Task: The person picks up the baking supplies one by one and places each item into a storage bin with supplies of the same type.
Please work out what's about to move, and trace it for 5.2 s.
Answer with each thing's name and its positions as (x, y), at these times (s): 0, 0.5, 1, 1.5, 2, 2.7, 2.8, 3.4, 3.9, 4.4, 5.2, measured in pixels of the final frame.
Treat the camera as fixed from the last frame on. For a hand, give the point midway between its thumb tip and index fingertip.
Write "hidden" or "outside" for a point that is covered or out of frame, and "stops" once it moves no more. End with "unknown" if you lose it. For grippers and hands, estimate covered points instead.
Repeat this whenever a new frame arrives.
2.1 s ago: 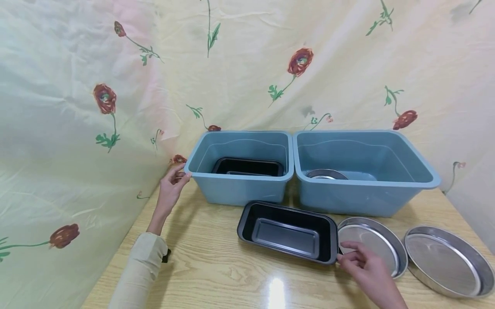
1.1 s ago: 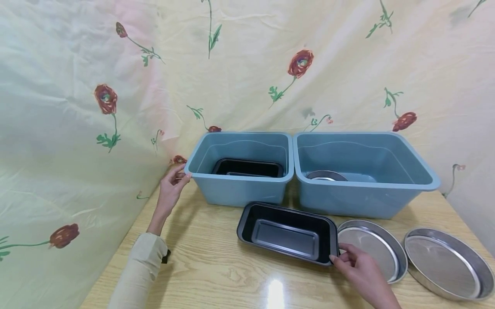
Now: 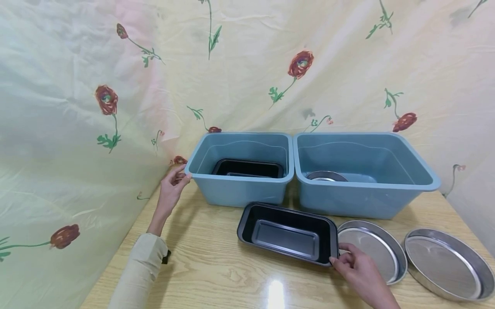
black rectangular loaf pan: (287, 234) (286, 234) (285, 234) (286, 235) (289, 234) (288, 231) (288, 231) (285, 228) (284, 223) (283, 218) (282, 210)
right hand: (342, 253) (343, 251) (343, 247) (345, 246) (347, 245) (349, 243) (349, 243) (350, 241) (349, 235) (349, 229) (349, 222)

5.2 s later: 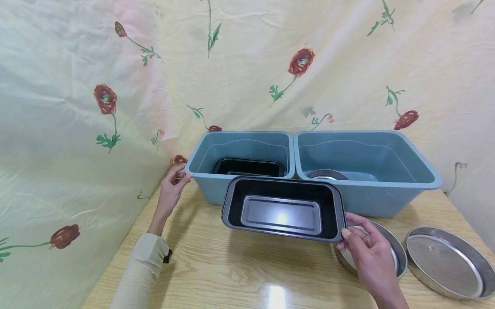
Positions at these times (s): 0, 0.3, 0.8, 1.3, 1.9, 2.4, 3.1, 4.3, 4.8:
black rectangular loaf pan: (283, 209) (282, 206) (279, 199) (276, 194) (274, 190) (273, 186) (267, 176) (258, 165) (258, 160)
right hand: (351, 221) (350, 217) (346, 210) (342, 203) (340, 199) (339, 195) (331, 184) (320, 173) (318, 169)

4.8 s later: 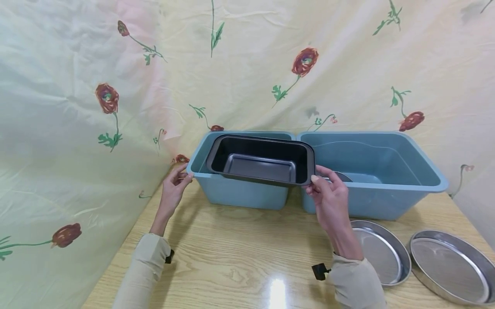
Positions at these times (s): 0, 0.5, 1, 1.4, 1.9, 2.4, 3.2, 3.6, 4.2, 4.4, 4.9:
black rectangular loaf pan: (261, 160) (259, 159) (258, 157) (256, 155) (256, 153) (254, 153) (254, 152) (253, 151) (248, 171) stops
right hand: (321, 170) (317, 168) (315, 165) (313, 163) (311, 159) (307, 159) (303, 155) (297, 154) (297, 157) (300, 159) (304, 167)

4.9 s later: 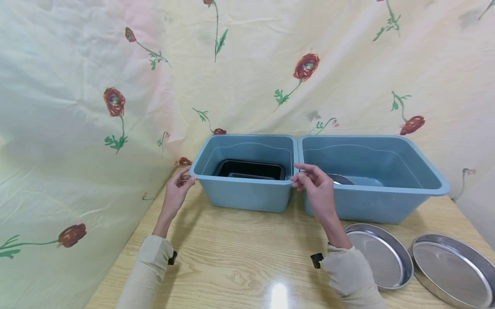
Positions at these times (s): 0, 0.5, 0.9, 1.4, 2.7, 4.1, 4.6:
left hand: (201, 171) (201, 171) (199, 176) (207, 187) (276, 214) (317, 228) (328, 233)
right hand: (306, 169) (308, 179) (316, 185) (328, 189) (362, 202) (401, 207) (417, 206)

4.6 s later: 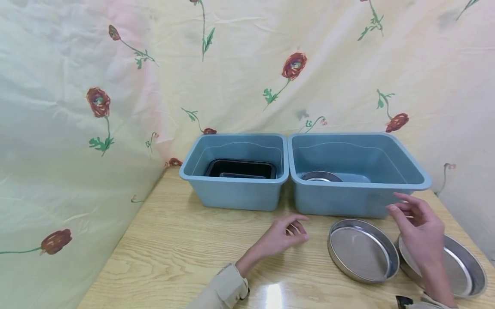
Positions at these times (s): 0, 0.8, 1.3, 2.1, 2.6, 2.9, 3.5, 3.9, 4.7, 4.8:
left hand: (317, 229) (329, 231) (333, 231) (336, 230) (339, 231) (339, 232) (341, 235) stops
right hand: (401, 201) (426, 196) (435, 193) (438, 184) (436, 181) (435, 181) stops

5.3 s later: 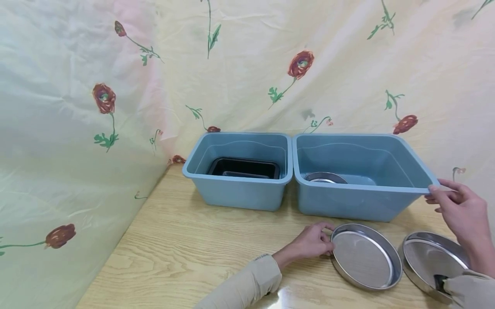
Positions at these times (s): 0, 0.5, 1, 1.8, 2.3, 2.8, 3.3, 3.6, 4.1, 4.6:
left hand: (343, 240) (343, 241) (344, 242) (341, 239) (340, 237) (338, 234) (338, 234) (340, 233) (343, 232) (344, 230)

